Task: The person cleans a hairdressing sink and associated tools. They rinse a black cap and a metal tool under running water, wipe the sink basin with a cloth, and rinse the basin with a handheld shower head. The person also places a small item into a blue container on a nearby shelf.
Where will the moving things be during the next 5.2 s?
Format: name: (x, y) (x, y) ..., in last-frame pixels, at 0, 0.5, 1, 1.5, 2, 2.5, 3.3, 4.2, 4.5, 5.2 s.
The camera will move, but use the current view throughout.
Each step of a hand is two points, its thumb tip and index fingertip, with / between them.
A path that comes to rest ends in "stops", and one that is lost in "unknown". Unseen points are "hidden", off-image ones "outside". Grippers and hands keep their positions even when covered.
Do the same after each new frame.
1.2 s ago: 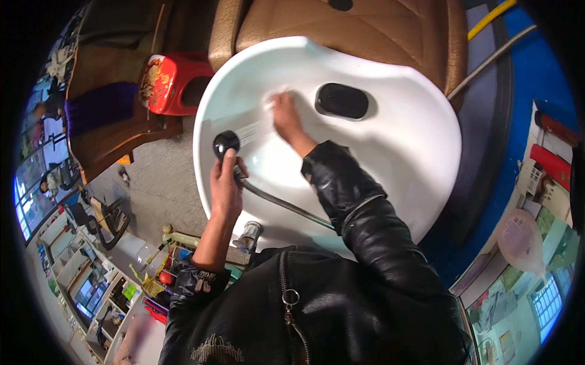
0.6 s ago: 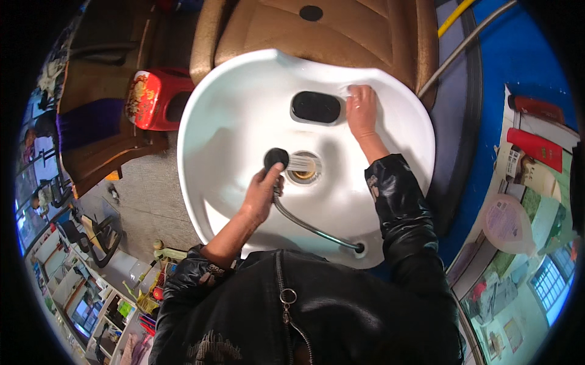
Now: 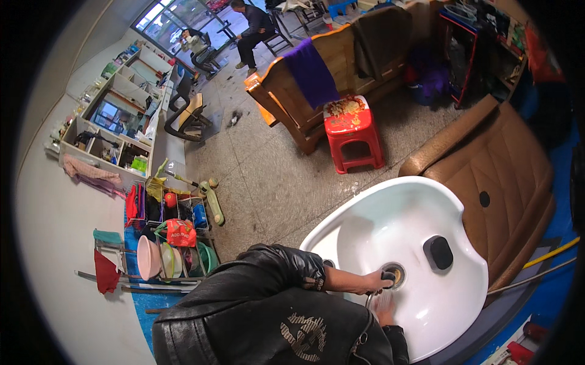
black handheld shower head with hose: (388, 276) (386, 277) (387, 292) (370, 315) (382, 343) (377, 347) stops
thin white cleaning cloth: (384, 296) hidden hidden hidden (372, 268) (388, 298) (393, 270) (346, 264) (324, 283) hidden
left hand: (395, 282)/(388, 278) (390, 291)/(391, 269) (394, 290)/(390, 299) (394, 302)/(391, 306) (360, 277)/(363, 276) (379, 303)/(396, 295) (360, 291)/(378, 271) (336, 239)/(332, 244) (329, 281)/(331, 276) (326, 279)/(321, 279)
right hand: (380, 301)/(387, 294) (390, 283)/(390, 275) (374, 305)/(402, 295) (359, 321)/(388, 314) (375, 340)/(395, 339) (387, 302)/(394, 295) (403, 268)/(395, 271) (373, 298)/(370, 296) (336, 294)/(356, 290) (386, 358)/(402, 359)

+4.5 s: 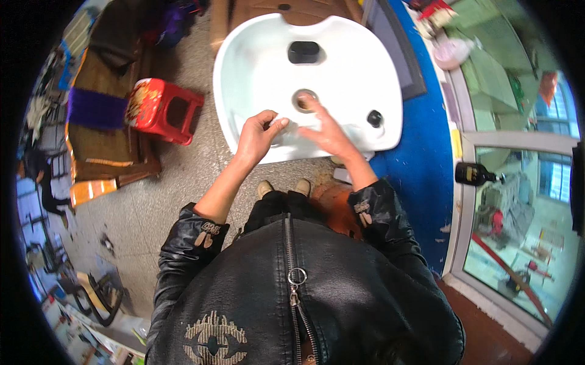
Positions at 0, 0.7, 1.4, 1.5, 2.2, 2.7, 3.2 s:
purple towel: (97, 109) (97, 109) (97, 109) (97, 109) (84, 106) (124, 72) (121, 55)
left hand: (287, 121)/(282, 123) (283, 129)/(282, 141) (131, 198)/(129, 195) (107, 179)/(107, 176) (78, 113)/(83, 108) (102, 53)/(109, 55) (101, 46)/(114, 40)
right hand: (304, 124)/(305, 102) (390, 113)/(395, 100) (224, 66)/(220, 55) (197, 75)/(193, 65) (195, 38)/(195, 36) (111, 58)/(111, 70) (135, 31)/(130, 44)

